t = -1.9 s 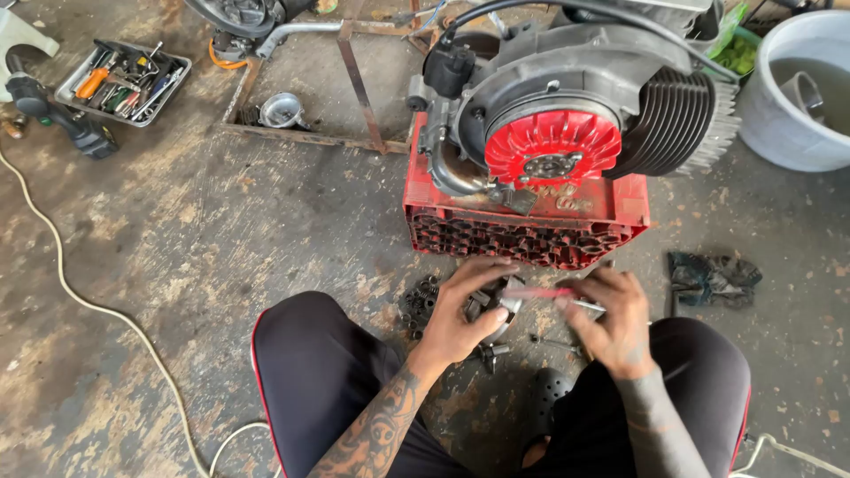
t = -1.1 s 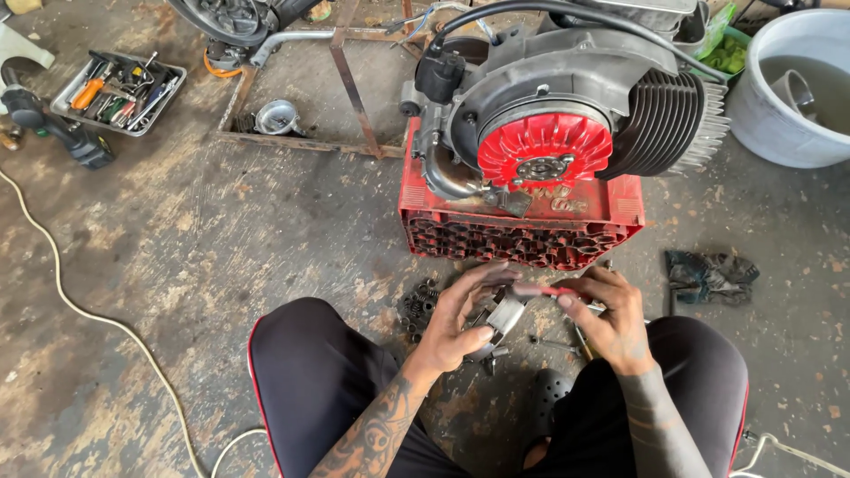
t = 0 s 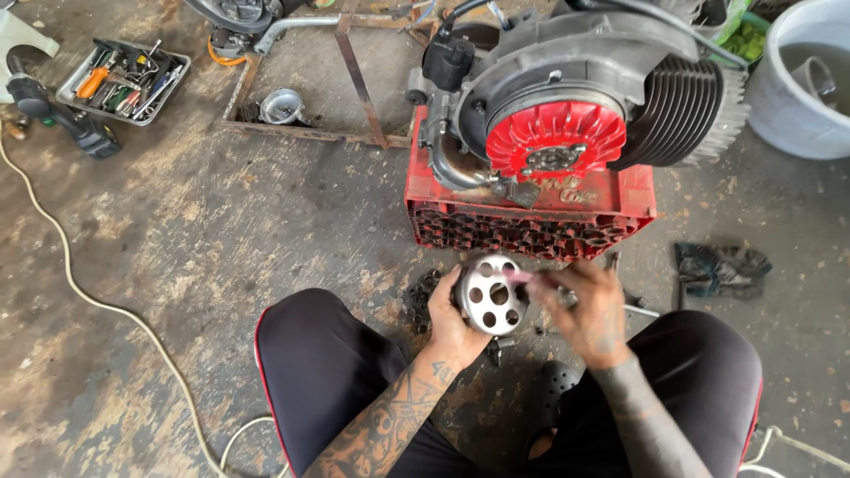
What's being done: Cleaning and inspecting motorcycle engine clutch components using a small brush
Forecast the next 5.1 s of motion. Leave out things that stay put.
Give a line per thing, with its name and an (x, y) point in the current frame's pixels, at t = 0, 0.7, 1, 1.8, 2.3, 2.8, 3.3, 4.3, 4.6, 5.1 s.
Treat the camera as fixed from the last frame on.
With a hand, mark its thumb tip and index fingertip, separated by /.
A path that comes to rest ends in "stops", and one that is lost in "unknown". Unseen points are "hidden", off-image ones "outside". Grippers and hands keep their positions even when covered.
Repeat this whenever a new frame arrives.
small red-handled brush: (539, 280) (546, 278) (541, 304) (546, 307) (529, 307) (531, 309) (528, 311) (537, 299) (541, 280) (517, 294)
round metal clutch basket with holes: (494, 293) (421, 263) (400, 284) (389, 297) (383, 300) (377, 305) stops
small metal clutch spring cup: hidden hidden hidden hidden hidden hidden hidden (409, 278) (473, 263) (469, 285)
left hand: (458, 265)/(478, 267) (388, 245)/(397, 245) (372, 275)/(386, 273) (397, 327)/(399, 287) (405, 331)/(404, 301) (412, 314)/(414, 312) (412, 315)/(413, 316) (422, 288)/(419, 274) (473, 281)/(473, 252) (468, 300)/(465, 274)
right hand: (530, 288)/(543, 282) (560, 293)/(570, 298) (552, 317)/(564, 320) (558, 315)/(574, 323) (536, 312)/(551, 319) (539, 314)/(554, 321) (537, 318)/(553, 326) (545, 306)/(552, 310) (554, 301)/(541, 298) (529, 312)/(522, 303)

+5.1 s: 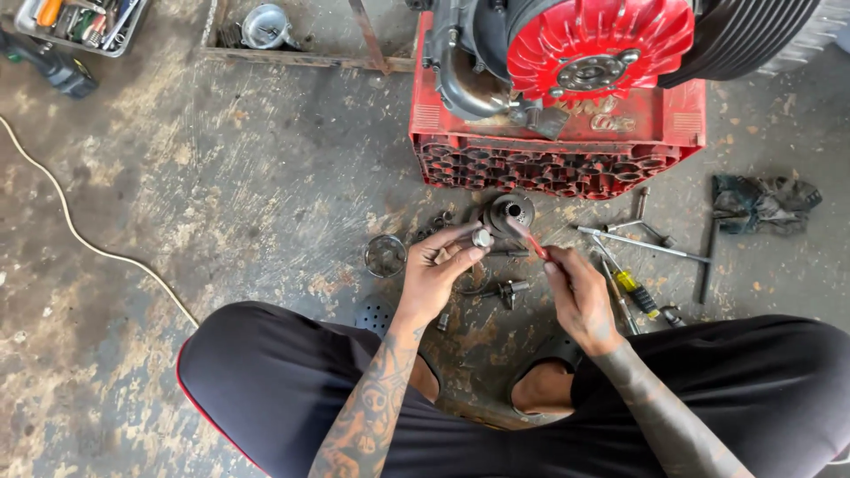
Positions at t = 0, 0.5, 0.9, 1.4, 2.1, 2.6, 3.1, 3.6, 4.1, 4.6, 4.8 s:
small red-handled brush: (535, 246) (526, 246) (521, 264) (524, 262) (528, 256) (525, 259) (533, 253) (537, 260) stops
small metal clutch spring cup: (482, 239) (481, 248) (482, 246) (484, 245) (469, 244) (475, 249) (490, 249) (486, 253) (486, 255) (491, 255) (495, 260)
left hand: (481, 256)/(478, 226) (485, 263)/(478, 232) (487, 258)/(476, 230) (484, 257)/(478, 234) (457, 236)/(462, 238) (464, 239)/(471, 239) (489, 262)/(491, 242) (490, 265)/(480, 227) (494, 268)/(490, 231) (495, 272)/(482, 227) (506, 276)/(499, 231)
right hand: (548, 266)/(541, 256) (542, 262)/(536, 250) (534, 279)/(528, 258) (538, 272)/(533, 252) (551, 266)/(548, 246) (548, 269)/(544, 249) (555, 266)/(548, 245) stops

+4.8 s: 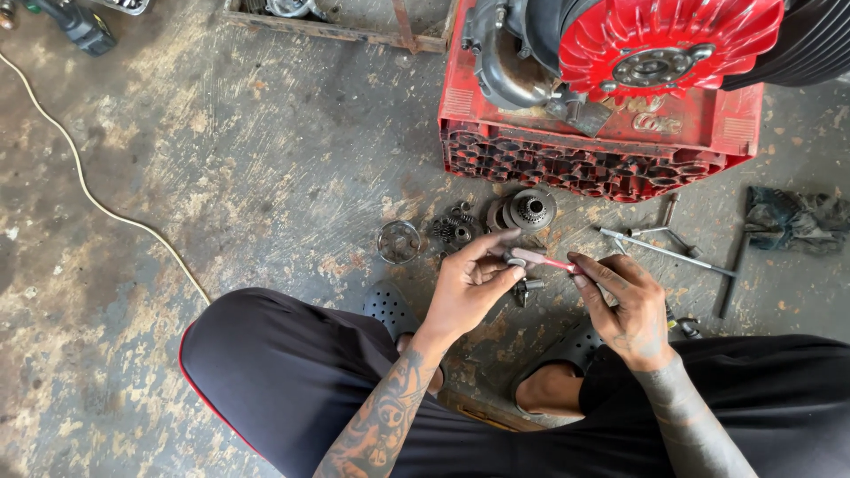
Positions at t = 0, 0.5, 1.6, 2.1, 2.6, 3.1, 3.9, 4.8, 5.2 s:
small red-handled brush: (555, 264) (564, 263) (561, 269) (561, 266) (562, 271) (564, 265) (563, 264) (551, 265) (563, 286)
left hand: (526, 277)/(522, 230) (514, 272)/(509, 229) (514, 274)/(512, 231) (514, 270)/(511, 226) (519, 277)/(515, 230) (515, 278)/(511, 231) (513, 272)/(515, 244) (508, 260)/(508, 232) (515, 275)/(518, 244)
right hand: (578, 275)/(572, 258) (588, 274)/(583, 258) (586, 277)/(580, 261) (588, 278)/(583, 261) (586, 280)/(581, 265) (589, 276)/(585, 261) (586, 277)/(582, 261) (578, 284)/(568, 265) (581, 317)/(579, 299)

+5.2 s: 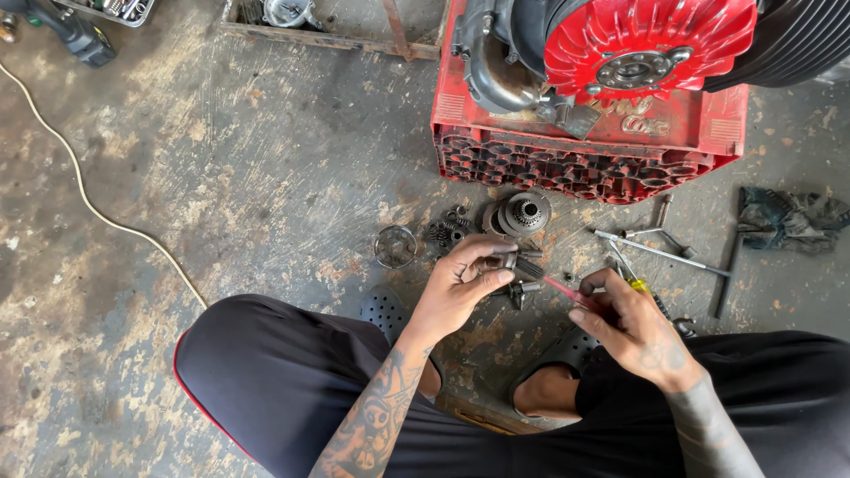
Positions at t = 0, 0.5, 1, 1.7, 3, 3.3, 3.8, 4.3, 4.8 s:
small metal clutch spring cup: (509, 262) (514, 269) (517, 269) (515, 270) (520, 269) (525, 272) (520, 271) (515, 275) (516, 278)
left hand: (512, 277)/(514, 245) (516, 287)/(520, 255) (516, 288)/(522, 259) (508, 284)/(518, 257) (510, 287)/(517, 264) (515, 288)/(520, 264) (520, 289)/(523, 263) stops
right hand: (578, 317)/(576, 299) (586, 303)/(576, 319) (594, 305)/(591, 297) (589, 300)/(587, 293) (579, 294)/(576, 289) (577, 292)/(576, 285) (590, 292)/(590, 277) (576, 324)/(592, 292) (583, 310)/(575, 315)

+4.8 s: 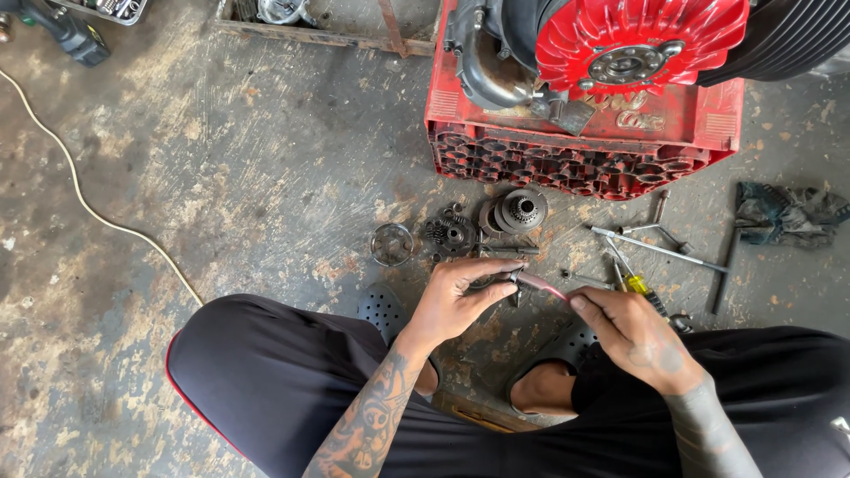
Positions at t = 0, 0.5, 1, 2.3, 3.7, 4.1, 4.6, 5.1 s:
small red-handled brush: (555, 292) (561, 291) (558, 289) (582, 276) (574, 279) (565, 283) (548, 288) (535, 296)
small metal clutch spring cup: (511, 276) (512, 278) (513, 275) (509, 263) (521, 273) (512, 273) (496, 265) (497, 267)
left hand: (513, 293)/(520, 263) (512, 293)/(522, 264) (513, 292)/(522, 264) (504, 278)/(516, 252) (504, 286)/(510, 285) (496, 281)/(502, 280) (484, 269)/(490, 269) (493, 272)/(495, 277)
right hand: (580, 307)/(572, 312) (584, 300)/(571, 294) (573, 300)/(572, 294) (589, 299)/(586, 289) (574, 291)/(576, 282) (563, 293)/(563, 283) (550, 295)/(551, 285) (537, 302)/(539, 293)

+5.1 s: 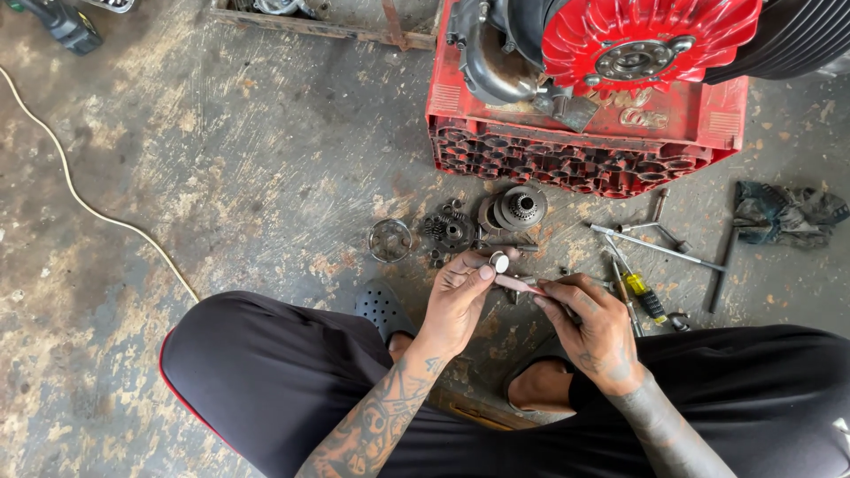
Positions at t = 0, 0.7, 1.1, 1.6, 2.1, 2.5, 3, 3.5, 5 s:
small red-handled brush: (537, 292) (562, 274) (558, 278) (535, 288) (548, 277) (543, 278) (534, 276) (540, 279) (560, 272)
small metal clutch spring cup: (499, 263) (516, 269) (514, 270) (474, 237) (381, 195) hidden hidden hidden (384, 235)
left hand: (495, 268)/(497, 272) (504, 285)/(510, 282) (503, 283)/(509, 279) (469, 242)/(475, 240) (382, 205)/(388, 183) (376, 238)/(380, 227) (398, 250)/(396, 246) (397, 248)/(397, 245) (420, 238)/(431, 216)
right hand: (539, 298)/(541, 289) (560, 283)/(566, 278) (558, 287)/(558, 280) (540, 304)/(540, 293) (549, 289)/(551, 277) (543, 290)/(547, 276) (538, 286)/(537, 273) (542, 287)/(543, 274) (562, 283)/(565, 270)

